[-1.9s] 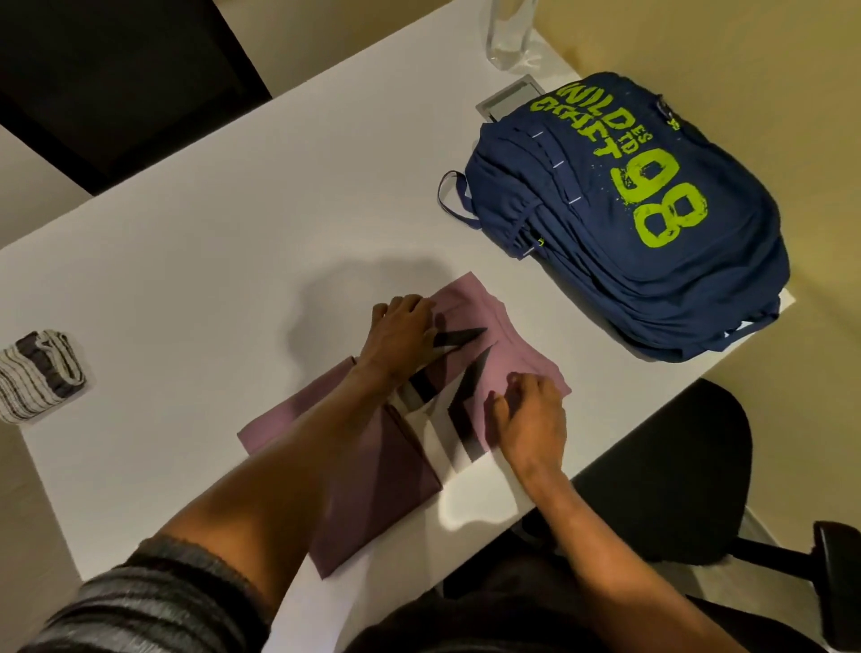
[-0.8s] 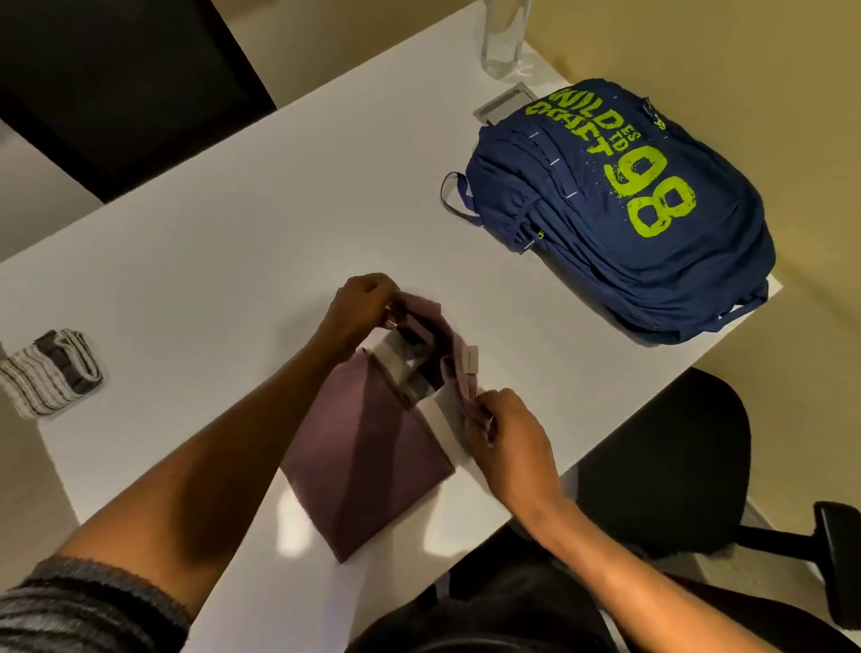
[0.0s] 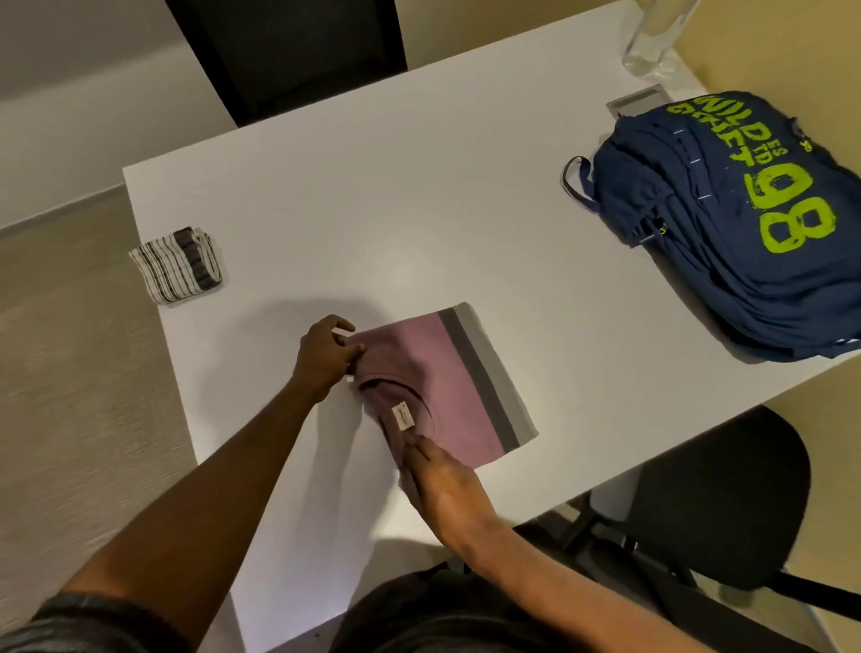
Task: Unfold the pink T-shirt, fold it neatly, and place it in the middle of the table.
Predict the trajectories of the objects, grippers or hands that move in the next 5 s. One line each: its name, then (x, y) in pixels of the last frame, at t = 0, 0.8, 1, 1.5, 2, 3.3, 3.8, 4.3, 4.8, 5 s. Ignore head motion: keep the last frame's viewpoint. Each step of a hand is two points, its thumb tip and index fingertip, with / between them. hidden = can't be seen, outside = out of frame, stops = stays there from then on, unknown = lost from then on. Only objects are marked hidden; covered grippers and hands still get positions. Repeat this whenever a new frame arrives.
pink T-shirt with gray stripes: (441, 386) (437, 395) (436, 396) (413, 376) (414, 374) (402, 337) stops
folded black-and-white striped towel: (178, 265) (178, 265) (178, 265) (178, 265) (178, 265) (180, 265) (209, 272) (291, 272) (395, 327) (392, 326)
left hand: (365, 349)/(351, 333) (422, 371)/(391, 344) (413, 368)/(381, 340) (428, 341)/(433, 302) (415, 413)/(371, 393) (208, 288)/(178, 265) (234, 280)/(231, 288) (284, 281)/(275, 275) (429, 359)/(418, 337) (413, 353)/(407, 329)
right hand: (410, 476)/(400, 452) (448, 367)/(448, 329) (449, 368)/(449, 329) (440, 386)/(471, 358) (443, 383)/(438, 344) (421, 358)/(434, 318) (420, 355)/(433, 317) (415, 353)/(429, 322) (442, 332)/(426, 335) (428, 323)/(433, 324)

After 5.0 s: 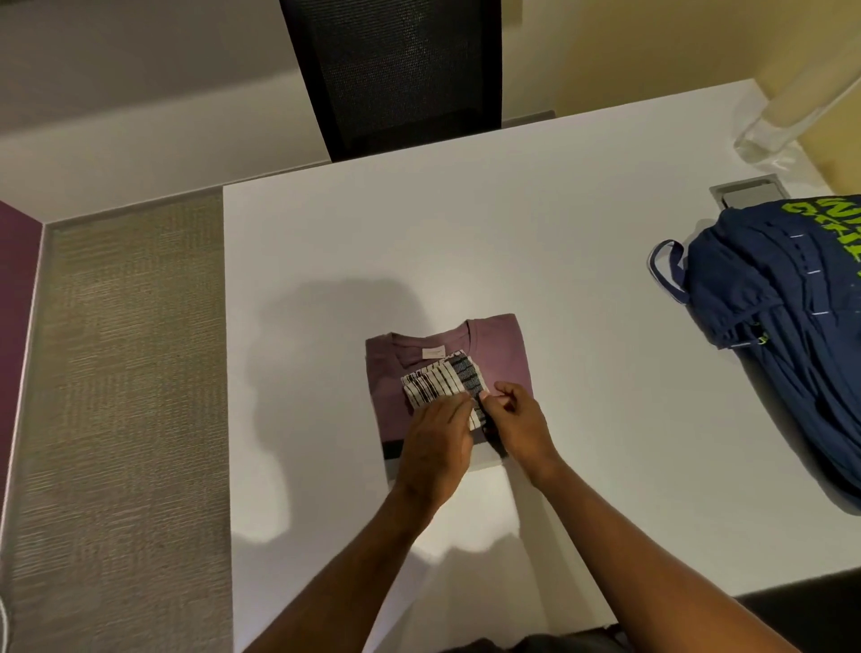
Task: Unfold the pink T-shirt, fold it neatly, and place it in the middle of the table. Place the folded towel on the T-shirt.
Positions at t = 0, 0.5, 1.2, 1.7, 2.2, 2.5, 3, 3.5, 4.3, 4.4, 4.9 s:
pink T-shirt with gray stripes: (452, 400) (452, 400) (452, 400) (437, 393) (343, 348) (303, 324) (291, 313) (300, 314) stops
folded black-and-white striped towel: (445, 389) (446, 398) (449, 392) (434, 388) (335, 345) (294, 322) (281, 310) stops
blue backpack with green lettering: (791, 320) (791, 320) (791, 320) (791, 320) (791, 320) (791, 320) (791, 320) (791, 320) (791, 320) (791, 320) outside
left hand: (462, 423)/(460, 397) (392, 365)/(378, 345) (464, 417)/(453, 379) (460, 403)/(436, 370) (334, 362)/(331, 325) (295, 337)/(292, 304) (294, 343)/(283, 313) (360, 467)/(335, 427) (648, 402)/(605, 363) (697, 383)/(648, 347) (830, 328)/(769, 335)
right hand: (483, 395)/(487, 395) (479, 404)/(481, 410) (483, 402)/(490, 371) (469, 400)/(478, 367) (415, 410)/(423, 371) (430, 436)/(435, 400) (443, 457)/(445, 413) (479, 529)/(474, 474) (812, 402)/(839, 368) (856, 374)/outside outside

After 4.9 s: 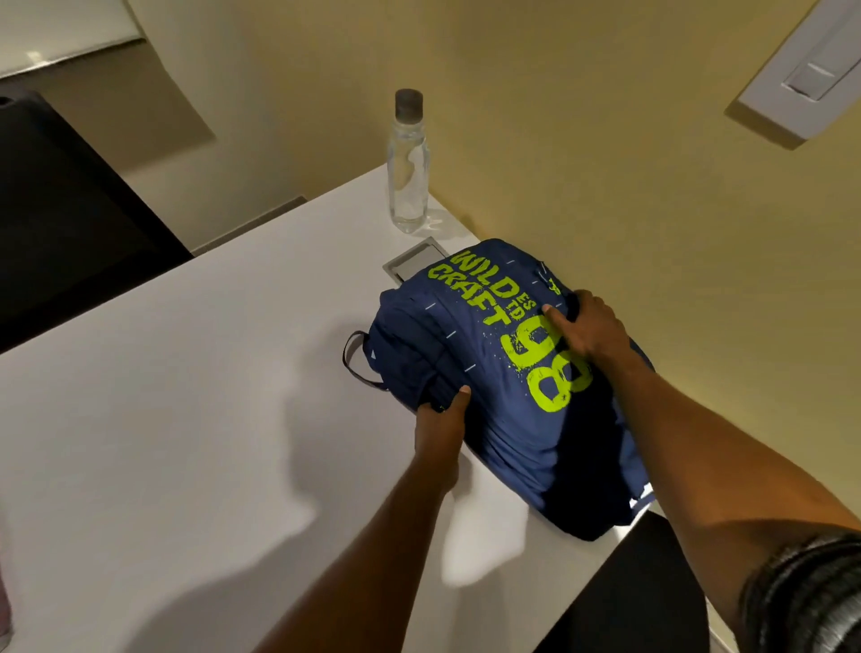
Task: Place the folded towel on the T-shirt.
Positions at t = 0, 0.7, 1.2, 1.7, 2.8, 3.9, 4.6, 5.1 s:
blue backpack with green lettering: (511, 377) (495, 390) (369, 484) (232, 548) (223, 527) (225, 517) (222, 554) (207, 575)
left hand: (468, 389)/(447, 401) (447, 412)/(438, 410) (321, 514)/(320, 501) (152, 580)/(149, 573) (291, 401)/(281, 415) (292, 412)/(290, 426) (291, 407)/(290, 417) (326, 444)/(305, 464)
right hand: (542, 308)/(574, 302) (520, 335)/(552, 318) (396, 400)/(433, 367) (262, 459)/(303, 410) (317, 415)/(304, 404) (322, 403)/(327, 411) (360, 482)/(359, 482) (373, 535)/(370, 542)

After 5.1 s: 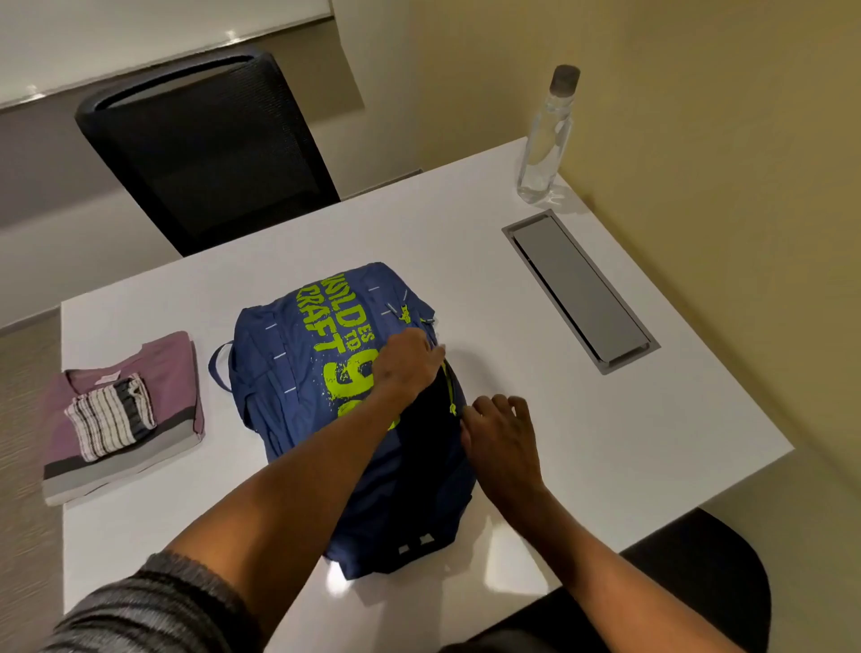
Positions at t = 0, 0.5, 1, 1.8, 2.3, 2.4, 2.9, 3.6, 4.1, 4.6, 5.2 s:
blue backpack with green lettering: (357, 411) (351, 415) (361, 412) (367, 406) (370, 409) (369, 410) (367, 411) (366, 416) (382, 417) (384, 412) (395, 420)
left hand: (444, 350)/(424, 364) (446, 398)/(417, 405) (443, 376)/(429, 393) (370, 491)/(366, 489) (337, 507)/(331, 506) (313, 508)/(308, 504) (258, 449)/(251, 447) (283, 435)/(304, 383) (280, 421)/(274, 381) (237, 345)/(252, 362) (273, 315)/(270, 299)
right hand: (473, 426)/(470, 430) (462, 459)/(458, 460) (434, 485)/(431, 498) (365, 482)/(375, 491) (383, 468)/(385, 467) (384, 459)/(383, 458) (412, 450)/(389, 442) (355, 436)/(367, 425) (447, 355)/(441, 327) (397, 263)/(404, 283) (358, 289)/(357, 273)

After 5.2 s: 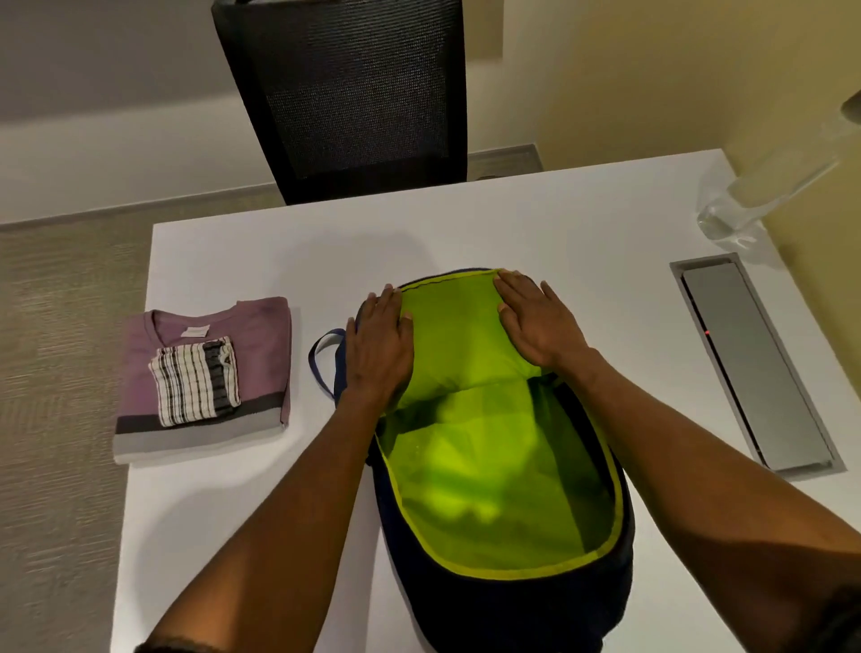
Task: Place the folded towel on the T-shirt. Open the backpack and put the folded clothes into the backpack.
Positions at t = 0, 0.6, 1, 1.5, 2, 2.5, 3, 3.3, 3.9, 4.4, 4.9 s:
pink T-shirt with gray stripes: (204, 380) (204, 380) (204, 380) (202, 377) (214, 374) (219, 423) (233, 521) (253, 501) (505, 441) (510, 471) (495, 474)
folded black-and-white striped towel: (195, 381) (195, 381) (195, 381) (195, 382) (207, 378) (220, 430) (235, 529) (261, 508) (507, 453) (511, 482) (502, 487)
left hand: (401, 317)/(397, 293) (388, 352)/(364, 314) (257, 400)/(234, 363) (183, 401)/(134, 388) (187, 385)/(132, 389) (197, 442)/(183, 440) (204, 539)/(177, 478) (226, 519)/(164, 453) (482, 464)/(417, 391) (493, 487)/(430, 433) (480, 487)/(416, 448)
right hand: (504, 309)/(499, 284) (479, 317)/(488, 283) (327, 360)/(349, 317) (205, 385)/(266, 352) (212, 371)/(285, 357) (232, 425)/(278, 395) (261, 516)/(293, 467) (302, 497)/(331, 439) (541, 445)/(571, 389) (537, 475)/(567, 404) (527, 478)/(549, 416)

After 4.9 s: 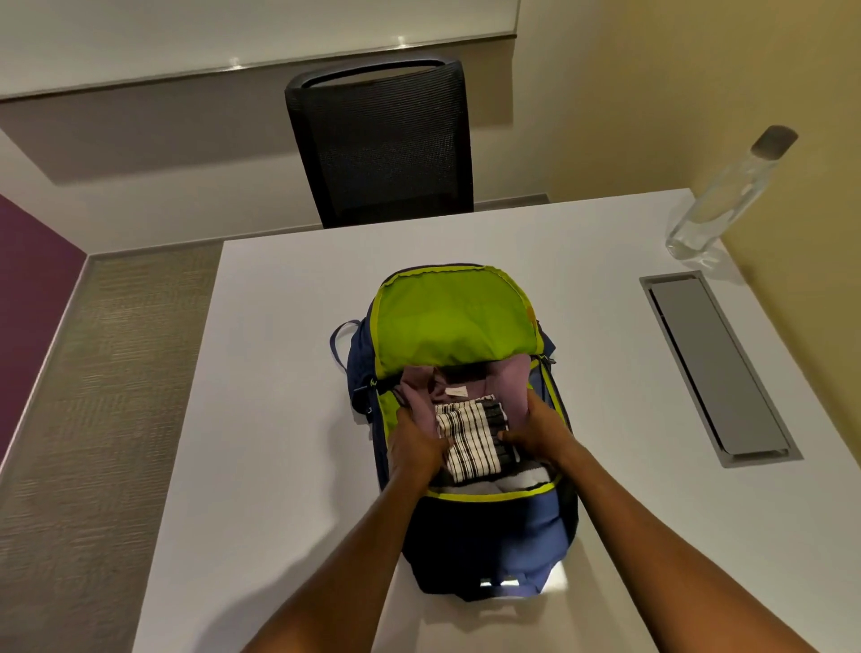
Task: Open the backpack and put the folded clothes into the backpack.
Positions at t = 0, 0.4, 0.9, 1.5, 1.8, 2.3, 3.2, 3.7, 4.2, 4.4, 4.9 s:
left hand: (456, 433)/(408, 404) (450, 415)/(442, 388) (435, 390)/(417, 390) (461, 423)/(446, 389) (462, 425)/(446, 392) (435, 376)/(426, 341) (380, 348)/(383, 356) (398, 408)/(398, 397) (407, 473)/(399, 468) (365, 441)/(366, 436) (361, 388)/(363, 386)
right hand: (500, 436)/(522, 391) (496, 410)/(516, 370) (485, 398)/(510, 382) (471, 421)/(486, 387) (471, 422)/(485, 385) (498, 353)/(515, 324) (536, 322)/(546, 313) (573, 367)/(545, 377) (562, 475)/(568, 457) (566, 493)/(568, 482) (419, 432)/(418, 446)

